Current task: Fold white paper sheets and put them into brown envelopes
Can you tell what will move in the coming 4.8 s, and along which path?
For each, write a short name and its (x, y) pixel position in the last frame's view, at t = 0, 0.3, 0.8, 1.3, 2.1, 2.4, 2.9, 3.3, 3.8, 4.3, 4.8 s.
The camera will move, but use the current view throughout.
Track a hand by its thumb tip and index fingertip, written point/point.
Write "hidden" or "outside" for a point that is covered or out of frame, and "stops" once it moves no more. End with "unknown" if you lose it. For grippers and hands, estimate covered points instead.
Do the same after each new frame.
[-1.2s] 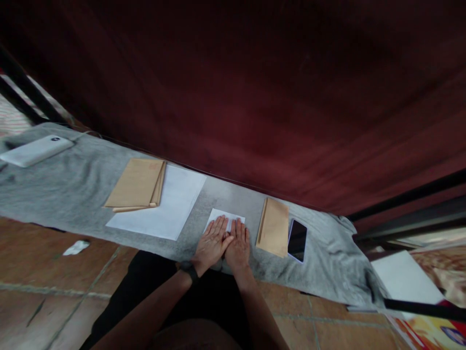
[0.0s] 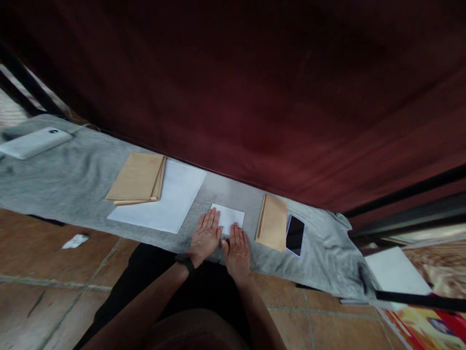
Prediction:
left hand: (220, 228)/(219, 213) (214, 226)/(211, 211) (246, 234)/(247, 222) (243, 228)/(245, 216) (227, 230)/(230, 216) (228, 231)/(229, 216) (225, 231)/(229, 217) (226, 228)/(224, 213) (221, 224)/(217, 208) stops
right hand: (225, 242)/(231, 227) (229, 245)/(237, 229) (232, 246)/(237, 232) (231, 244)/(237, 231) (230, 250)/(234, 236) (237, 249)/(239, 236) (228, 231)/(232, 218) (232, 226)/(237, 214) (236, 224)/(243, 213) (236, 224)/(245, 213) (223, 225)/(226, 213)

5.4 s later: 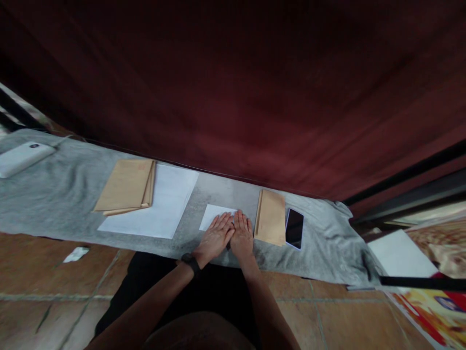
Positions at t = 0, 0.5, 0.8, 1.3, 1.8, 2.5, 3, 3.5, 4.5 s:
left hand: (231, 231)/(232, 218) (226, 224)/(224, 210) (220, 224)/(215, 209) (222, 226)/(216, 209) (225, 230)/(217, 210) (225, 230)/(217, 210) (225, 230)/(217, 211) (223, 229)/(217, 212) (204, 218)/(207, 211)
right hand: (233, 228)/(234, 214) (232, 226)/(236, 214) (234, 226)/(239, 214) (228, 247)/(229, 233) (235, 227)/(237, 215) (231, 247)/(234, 233) (236, 239)/(239, 228) (237, 229)/(235, 232) (221, 237)/(217, 229)

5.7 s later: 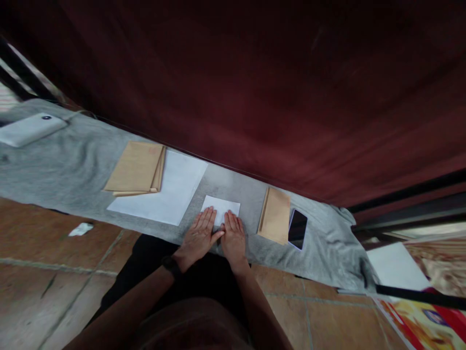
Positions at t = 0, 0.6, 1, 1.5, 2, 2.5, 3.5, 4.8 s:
left hand: (222, 233)/(216, 213) (211, 232)/(217, 217) (212, 232)/(215, 216) (210, 231)/(213, 217) (219, 224)/(217, 210) (220, 214)/(215, 199) (212, 215)/(214, 200) (216, 216)/(212, 200)
right hand: (225, 228)/(225, 214) (218, 236)/(221, 221) (231, 236)/(235, 222) (214, 218)/(218, 206) (223, 218)/(229, 206) (224, 218)/(231, 205) (215, 212)/(220, 202) (230, 220)/(239, 208)

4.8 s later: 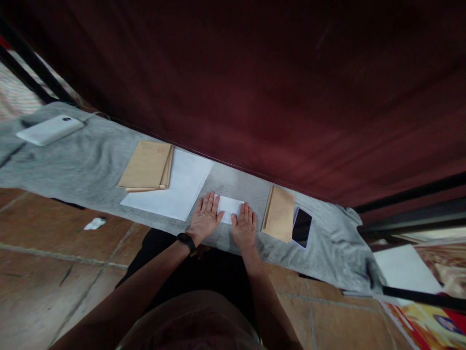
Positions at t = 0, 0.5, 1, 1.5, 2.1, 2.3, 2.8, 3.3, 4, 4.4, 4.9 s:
folded white paper: (226, 210) (226, 210) (225, 209) (225, 209) (226, 210) (225, 210) (225, 210) (225, 211) (234, 203) (228, 212) (224, 210)
left hand: (222, 212)/(217, 197) (214, 215)/(209, 199) (232, 229)/(232, 213) (226, 232)/(228, 214) (224, 233)/(223, 213) (220, 230)/(214, 210) (211, 218)/(212, 208) (214, 212)/(211, 205) (224, 216)/(220, 210) (213, 215)/(212, 203) (209, 206)/(209, 192)
right hand: (235, 217)/(243, 206) (238, 218)/(244, 207) (239, 219)/(244, 208) (237, 222)/(240, 208) (230, 230)/(236, 216) (232, 231)/(239, 217) (231, 230)/(239, 216) (231, 230)/(239, 216) (234, 216)/(227, 217) (243, 217)/(241, 217) (237, 221)/(234, 228)

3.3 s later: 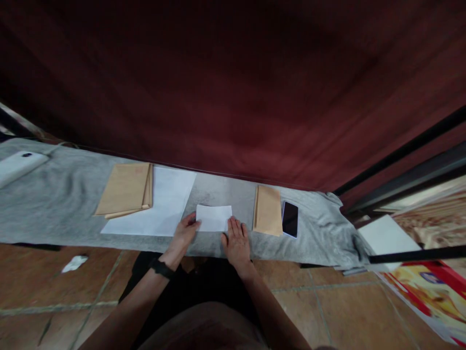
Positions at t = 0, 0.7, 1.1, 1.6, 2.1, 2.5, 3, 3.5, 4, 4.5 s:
folded white paper: (214, 219) (220, 208) (216, 218) stops
left hand: (202, 221)/(199, 215) (212, 223)/(208, 218) (201, 224)/(200, 213) (197, 216)/(195, 203) (197, 216)/(195, 204) (196, 217)/(196, 204) (203, 217)/(203, 205) (223, 226)/(222, 211) (214, 224)/(211, 209) (212, 225)/(211, 210)
right hand: (223, 235)/(228, 221) (222, 221)/(216, 224) (231, 220)/(230, 221) (227, 226)/(226, 233) (231, 226)/(231, 223) (220, 227)/(222, 215) (222, 227)/(225, 214) (225, 228)/(226, 214) (224, 223)/(226, 213) (216, 223)/(219, 212)

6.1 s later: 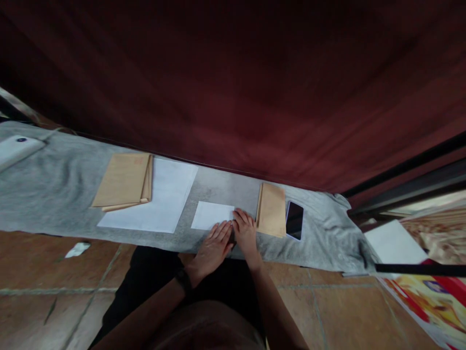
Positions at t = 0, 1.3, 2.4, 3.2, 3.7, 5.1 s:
left hand: (231, 244)/(234, 228) (230, 249)/(235, 237) (214, 233)/(212, 215) (216, 221)/(215, 207) (217, 217)/(216, 202) (209, 220)/(206, 205)
right hand: (235, 221)/(232, 214) (226, 228)/(222, 221) (226, 230)/(227, 218) (226, 230)/(228, 217) (226, 230)/(228, 217) (233, 220)/(231, 224)

